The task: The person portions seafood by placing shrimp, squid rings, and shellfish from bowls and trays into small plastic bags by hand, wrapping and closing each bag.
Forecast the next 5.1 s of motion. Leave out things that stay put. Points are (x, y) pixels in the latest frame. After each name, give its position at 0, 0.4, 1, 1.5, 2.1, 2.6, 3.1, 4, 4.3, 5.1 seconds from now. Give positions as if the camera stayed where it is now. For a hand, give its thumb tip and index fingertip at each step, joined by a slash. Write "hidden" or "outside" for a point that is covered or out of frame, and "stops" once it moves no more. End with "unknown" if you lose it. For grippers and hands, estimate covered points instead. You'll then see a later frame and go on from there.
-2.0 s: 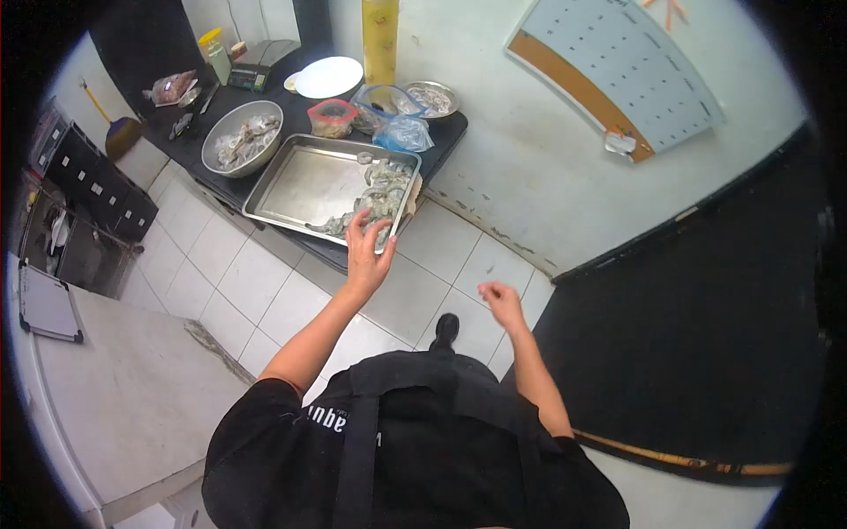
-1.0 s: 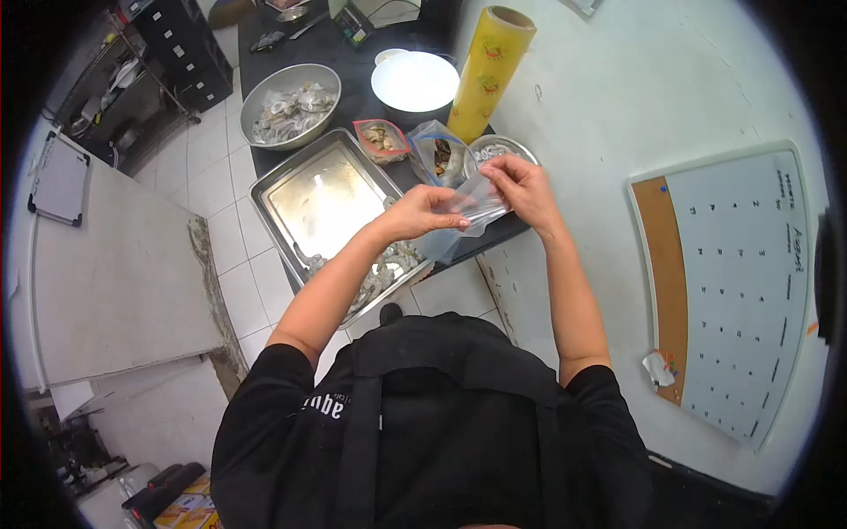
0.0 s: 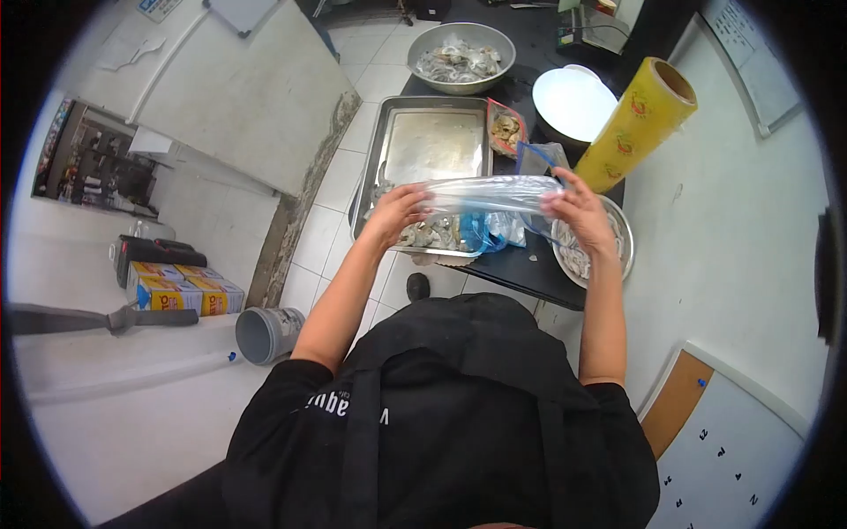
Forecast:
small clear plastic bag: (490, 194) (435, 218) (406, 211) (377, 229) (395, 229) (398, 228) (404, 219) (424, 227) (420, 228) (415, 220)
left hand: (421, 196)/(424, 186) (436, 226)/(441, 225) (385, 218)/(383, 205) (373, 215)/(369, 203) (371, 226)/(370, 213) (374, 229)/(376, 214) (384, 223)/(387, 211) (403, 231)/(405, 220) (400, 235)/(401, 222) (395, 237)/(394, 213)
right hand: (554, 198)/(553, 174) (446, 224)/(453, 185) (429, 208)/(426, 202) (385, 223)/(394, 196) (421, 220)/(420, 217) (425, 227)/(429, 212) (537, 193)/(538, 190) (551, 163)/(552, 166) (547, 172)/(551, 172) (548, 177)/(557, 168)

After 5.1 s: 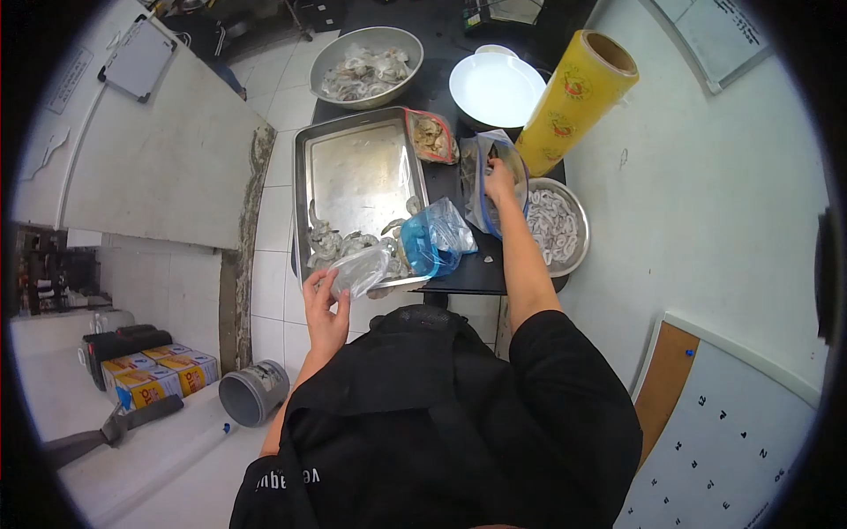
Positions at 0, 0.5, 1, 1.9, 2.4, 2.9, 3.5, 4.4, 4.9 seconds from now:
small clear plastic bag: (360, 270) (354, 272) (367, 242) (321, 271) (331, 252) (336, 262) (321, 267) (332, 264) (338, 263)
dark mussels: (492, 161) (498, 172) (457, 218) (383, 203) (351, 246) (331, 266) (326, 268) (324, 270) hidden
left hand: (345, 293)/(336, 269) (343, 295)/(332, 272) (353, 263)/(342, 232) (315, 289)/(301, 272) (340, 270)/(315, 243) (331, 280)/(315, 256) (323, 287)/(306, 265) (321, 283)/(310, 255) (324, 276)/(312, 253)
right hand: (484, 175)/(491, 162) (495, 177)/(496, 171) (458, 200)/(449, 188) (384, 207)/(387, 195) (340, 232)/(340, 237) (348, 217)/(339, 214) (317, 240)/(318, 236) (338, 259)/(346, 251) (351, 237)/(351, 230)

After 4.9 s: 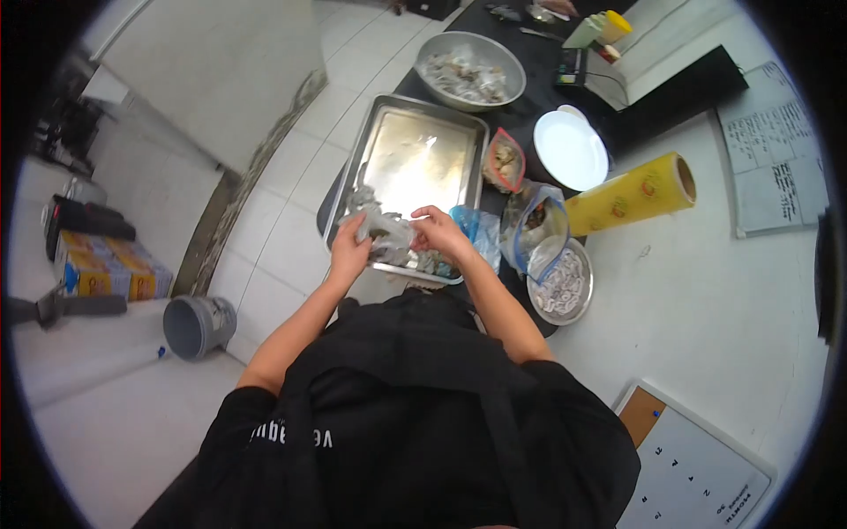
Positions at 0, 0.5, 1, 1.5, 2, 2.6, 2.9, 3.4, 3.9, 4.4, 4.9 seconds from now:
small clear plastic bag: (389, 235) (392, 239) (397, 238) (389, 244) (390, 245) (388, 245) (388, 238) (370, 239) (376, 238) (360, 216) (358, 224)
handful of pale shellfish meat: hidden hidden hidden hidden hidden (498, 163) (498, 174) (377, 235) (372, 240) (353, 217) (348, 232)
left hand: (366, 241)/(364, 214) (374, 250)/(373, 225) (376, 249)/(375, 225) (372, 256)/(370, 233) (372, 258)/(371, 235) (370, 259)/(366, 234) (371, 253)/(364, 228) (367, 258)/(360, 227) (361, 249)/(358, 223) (342, 230)/(336, 202) (339, 237)/(333, 211)
right hand: (418, 218)/(418, 211) (498, 164)/(503, 160) (501, 153)/(497, 155) (496, 157)/(494, 152) (498, 168)/(499, 166) (496, 171)/(499, 167) (495, 168)/(497, 169) (378, 236)/(378, 230) (397, 230)/(391, 219) (440, 234)/(438, 227) (448, 225)/(442, 221)

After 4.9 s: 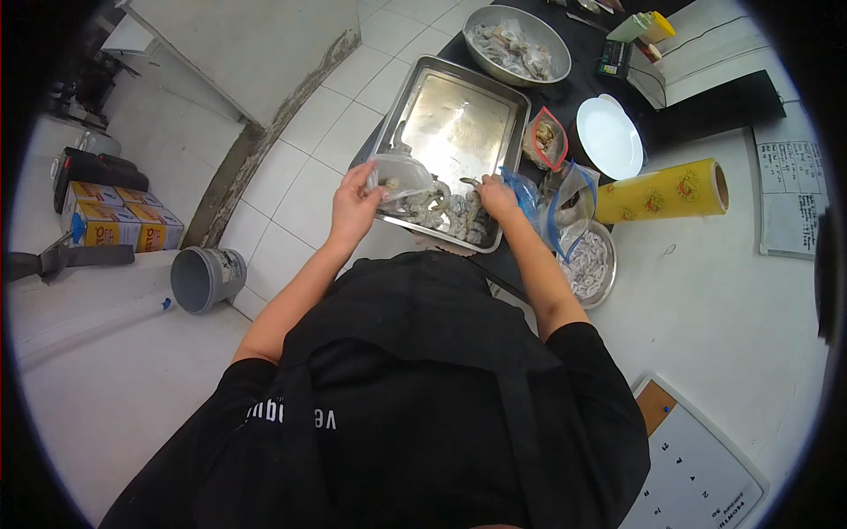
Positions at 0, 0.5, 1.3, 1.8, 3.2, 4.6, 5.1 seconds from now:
small clear plastic bag: (400, 179) (406, 196) (408, 202) (414, 202) (457, 212) stops
handful of pale shellfish meat: (389, 185) (395, 198) (396, 203) (402, 199) hidden hidden hidden
handful of raw shrimp: (472, 184) (478, 199) (458, 196) (462, 192) (437, 211) stops
left hand: (379, 190)/(375, 162) (383, 209)/(384, 180) (387, 219)/(387, 186) (395, 219)/(393, 184) (417, 216)/(433, 190) (415, 220)/(431, 192) (419, 214)/(429, 188)
right hand: (484, 193)/(478, 188) (488, 209)/(480, 204) (460, 201)/(463, 194) (462, 198)/(454, 184) (594, 248)/(598, 245) (586, 252)/(587, 251) (589, 259)/(591, 256)

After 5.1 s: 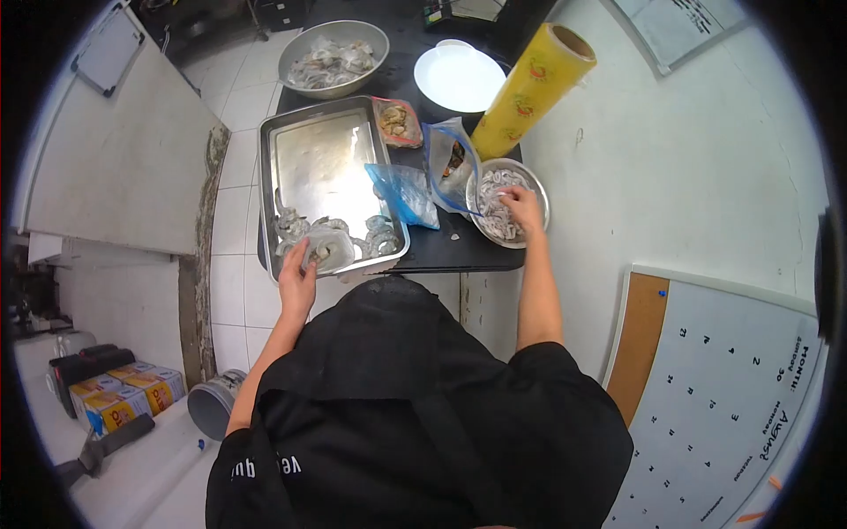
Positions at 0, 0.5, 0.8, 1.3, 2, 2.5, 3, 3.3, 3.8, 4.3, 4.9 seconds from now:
small clear plastic bag: (327, 249) (316, 250) (321, 253) (345, 239) (345, 239) (308, 258) (299, 258) (290, 257) (273, 262) (242, 271) (216, 294)
handful of squid rings: (504, 197) (513, 180) (521, 177) (572, 169) (474, 197) (316, 246) hidden hidden hidden hidden hidden
left hand: (312, 264)/(306, 238) (310, 268)/(300, 241) (328, 245)/(322, 229) (530, 200)/(531, 196) (379, 199)/(378, 192) (304, 258)/(304, 237) (285, 251)/(289, 243) (274, 245)/(277, 238) (265, 247)/(266, 236) (288, 280)/(280, 230) (301, 249)/(289, 217)
right hand: (502, 198)/(504, 193) (517, 170)/(514, 170) (522, 168)/(519, 168) (577, 161)/(571, 158) (479, 197)/(472, 190) (323, 243)/(317, 241) (323, 248)/(320, 231) (310, 241)/(311, 230) (289, 257)/(278, 233) (226, 281)/(223, 240) (172, 319)/(161, 260)

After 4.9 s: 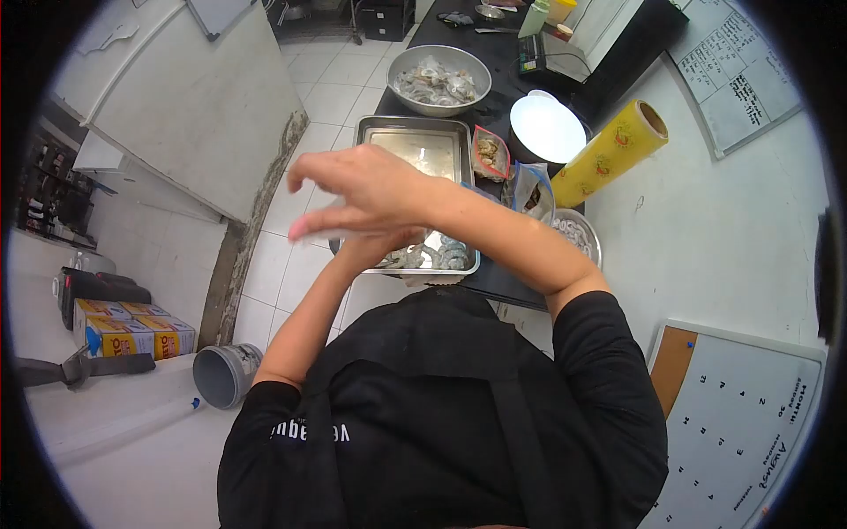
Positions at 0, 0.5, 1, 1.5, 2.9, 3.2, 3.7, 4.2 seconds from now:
small clear plastic bag: (364, 231) (384, 218) (432, 170) (411, 219) (397, 241) (387, 239) (399, 236) (406, 236)
left hand: (415, 231)/(408, 201) (421, 231)/(425, 220) (416, 215)/(427, 223) (399, 232)/(400, 226) (390, 232)/(390, 227) (389, 235)/(390, 237) (392, 244)/(392, 245) (399, 244)/(399, 245)
right hand: (302, 239)/(303, 185) (310, 193)/(339, 166) (383, 267)/(373, 230) (412, 230)/(414, 213) (402, 217)/(396, 227) (395, 241)/(395, 234) (398, 245)/(402, 244) (405, 246)/(407, 243)

